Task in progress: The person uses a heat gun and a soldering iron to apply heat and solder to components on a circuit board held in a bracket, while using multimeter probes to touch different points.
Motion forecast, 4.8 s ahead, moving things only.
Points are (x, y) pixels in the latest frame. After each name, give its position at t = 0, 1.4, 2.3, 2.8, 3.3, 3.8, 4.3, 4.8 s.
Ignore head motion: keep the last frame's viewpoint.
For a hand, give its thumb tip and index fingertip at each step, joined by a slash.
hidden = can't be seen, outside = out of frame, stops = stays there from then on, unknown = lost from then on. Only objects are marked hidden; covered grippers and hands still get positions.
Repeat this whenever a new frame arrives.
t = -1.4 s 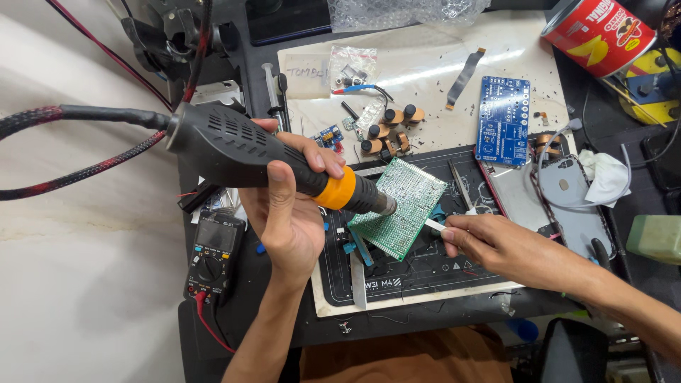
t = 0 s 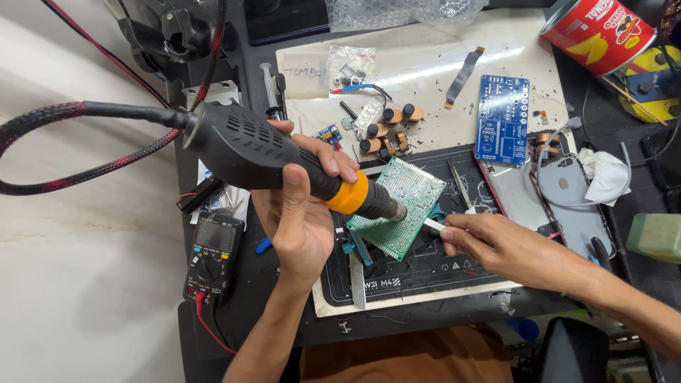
black heat gun with orange collar: (285, 162) (292, 167) (311, 177) (294, 175) (281, 157) (284, 163) (300, 161) (302, 164)
soldering iron with green grip: hidden hidden hidden hidden hidden hidden (505, 291) (488, 294)
flat metal tweezers: (443, 229) (445, 231) (456, 234) stops
left hand: (290, 169)/(288, 130) (294, 172)/(294, 132) (297, 179)/(298, 129) (277, 169)/(274, 133) (268, 165)/(269, 117) (293, 170)/(292, 130) (308, 171)/(307, 130) (309, 175)/(309, 133)
right hand: (441, 235)/(452, 253) (455, 250)/(458, 227) outside unknown

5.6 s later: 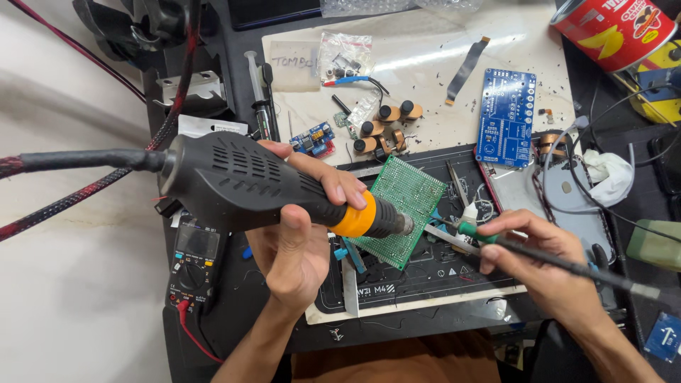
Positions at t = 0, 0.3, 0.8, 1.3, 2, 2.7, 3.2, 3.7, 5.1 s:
black heat gun with orange collar: (281, 191) (286, 193) (287, 193) (297, 196) (291, 194) (289, 192) (281, 191) (279, 190) (268, 187)
soldering iron with green grip: (537, 254) (528, 238) (522, 234) (522, 236) (520, 238) (515, 239) (510, 239) (507, 237) (499, 235)
left hand: (288, 209)/(289, 152) (294, 212)/(295, 154) (294, 211)/(294, 154) (306, 216)/(304, 158) (299, 215)/(301, 157) (293, 211)/(296, 154) (285, 209)/(289, 152) (283, 209)/(287, 152) (268, 205)/(274, 151)
right hand: (488, 251)/(482, 232) (490, 242)/(477, 226) (485, 243)/(473, 229) (485, 241)/(473, 227) (485, 244)/(473, 230) (480, 245)/(468, 229) (475, 244)/(464, 227) (471, 243)/(460, 226) (462, 240)/(452, 221)

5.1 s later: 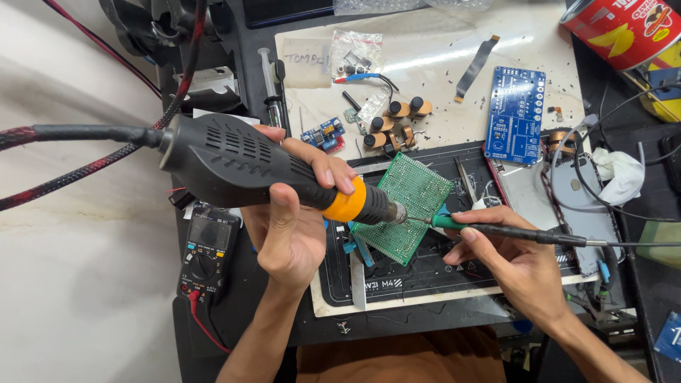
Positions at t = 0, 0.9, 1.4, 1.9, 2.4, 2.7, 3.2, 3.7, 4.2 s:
black heat gun with orange collar: (275, 172) (270, 169) (264, 168) (258, 169) (257, 169) (257, 170) (265, 172) (279, 173) (285, 174)
soldering iron with green grip: (503, 231) (499, 229) (493, 228) (489, 226) (492, 226) (493, 228) (500, 233) (507, 237) (507, 241)
left hand: (274, 188)/(281, 139) (266, 185)/(277, 137) (261, 183)/(270, 135) (256, 182)/(265, 137) (253, 182)/(264, 137) (257, 182)/(263, 137) (266, 185)/(275, 138) (279, 188)/(285, 139) (282, 190)/(292, 141)
right hand: (467, 235)/(456, 217) (465, 235)/(454, 214) (459, 234)/(448, 212) (456, 233)/(445, 212) (456, 233)/(446, 214) (458, 234)/(447, 217) (464, 237)/(453, 221) (469, 241)/(460, 224) (471, 246)/(462, 229)

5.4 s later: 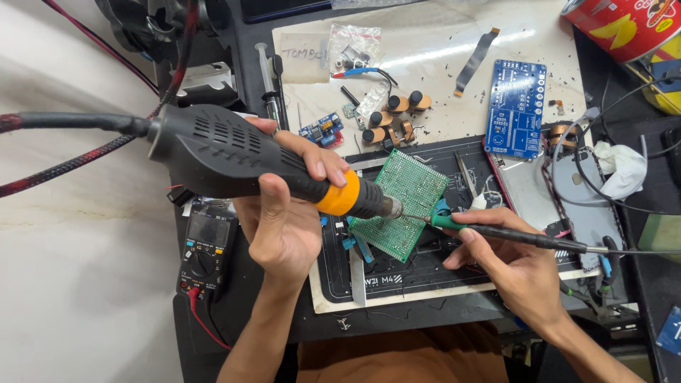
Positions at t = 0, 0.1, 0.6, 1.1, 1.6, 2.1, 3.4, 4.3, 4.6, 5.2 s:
black heat gun with orange collar: (266, 165) (260, 163) (243, 164) (253, 164) (275, 164) (288, 167) (250, 166) (262, 165) stops
soldering iron with green grip: (502, 232) (499, 231) (485, 224) (492, 226) (506, 236) (523, 243) (488, 227) (507, 236) (517, 265) (478, 257)
left hand: (263, 178)/(274, 131) (259, 178)/(269, 131) (239, 177)/(251, 132) (252, 178)/(262, 132) (274, 180)/(284, 132) (289, 183)/(298, 134) (245, 182)/(260, 134) (258, 179)/(274, 132) stops
right hand: (466, 238)/(457, 219) (462, 236)/(453, 217) (450, 230)/(441, 211) (454, 232)/(447, 214) (471, 241)/(461, 223) (485, 247)/(474, 231) (453, 233)/(444, 213) (472, 243)/(463, 223) (482, 252)/(480, 233) (458, 250)/(457, 235)

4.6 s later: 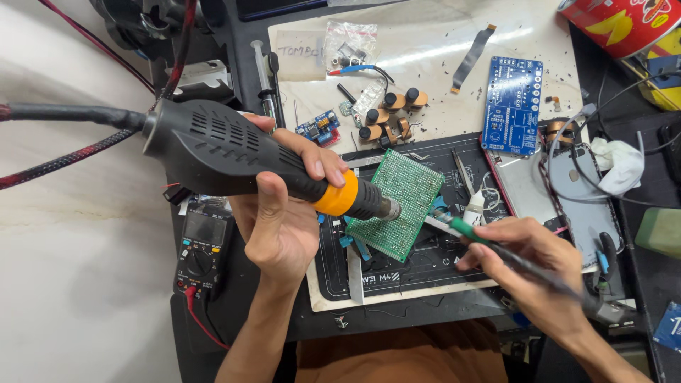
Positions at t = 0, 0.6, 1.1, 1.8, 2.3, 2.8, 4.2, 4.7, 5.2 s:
black heat gun with orange collar: (262, 161) (260, 161) (257, 162) (267, 166) (269, 166) (259, 168) (270, 167) (295, 165) (279, 169)
soldering iron with green grip: (516, 262) (477, 254) (482, 259) (484, 253) (484, 254) (482, 254) (478, 265) (533, 269) (501, 279)
left hand: (259, 174)/(270, 126) (258, 176)/(269, 129) (254, 176)/(268, 129) (268, 186)/(279, 133) (272, 187)/(279, 134) (262, 187)/(270, 133) (274, 186)/(274, 133) (296, 180)/(299, 130) (279, 185)/(283, 135)
right hand: (481, 249)/(479, 229) (457, 247)/(456, 232) (459, 248)/(466, 231) (464, 248)/(468, 239) (469, 243)/(468, 241) (463, 249)/(463, 246) (442, 259)/(462, 244) (497, 248)/(509, 228) (463, 262)/(461, 245)

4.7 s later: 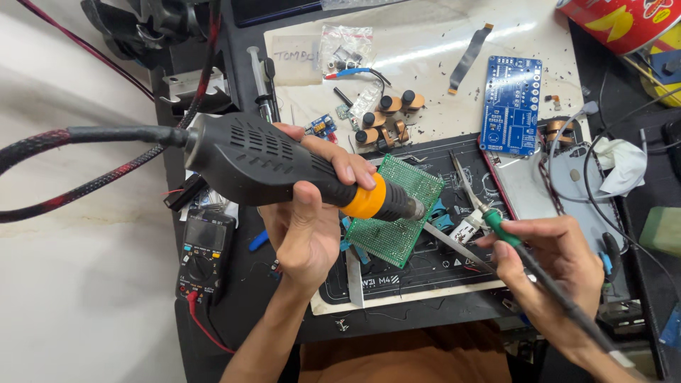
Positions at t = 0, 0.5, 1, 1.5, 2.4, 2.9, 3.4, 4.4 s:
black heat gun with orange collar: (297, 170) (281, 175) (280, 178) (291, 178) (259, 177) (270, 176) (270, 175) (292, 176)
soldering iron with green grip: (535, 269) (504, 279) (496, 279) (495, 277) (474, 262) (481, 267) (489, 272) (496, 291)
left hand: (299, 186)/(301, 134) (281, 191)/(284, 140) (284, 195)/(286, 142) (296, 195)/(294, 143) (265, 194)/(262, 142) (275, 193)/(273, 141) (275, 194)/(277, 141) (296, 196)/(302, 142)
right hand: (499, 248)/(511, 228) (465, 263)/(463, 245) (462, 266)/(456, 251) (457, 264)/(453, 248) (440, 252)/(434, 235) (446, 254)/(440, 237) (451, 258)/(449, 240) (460, 272)/(458, 253)

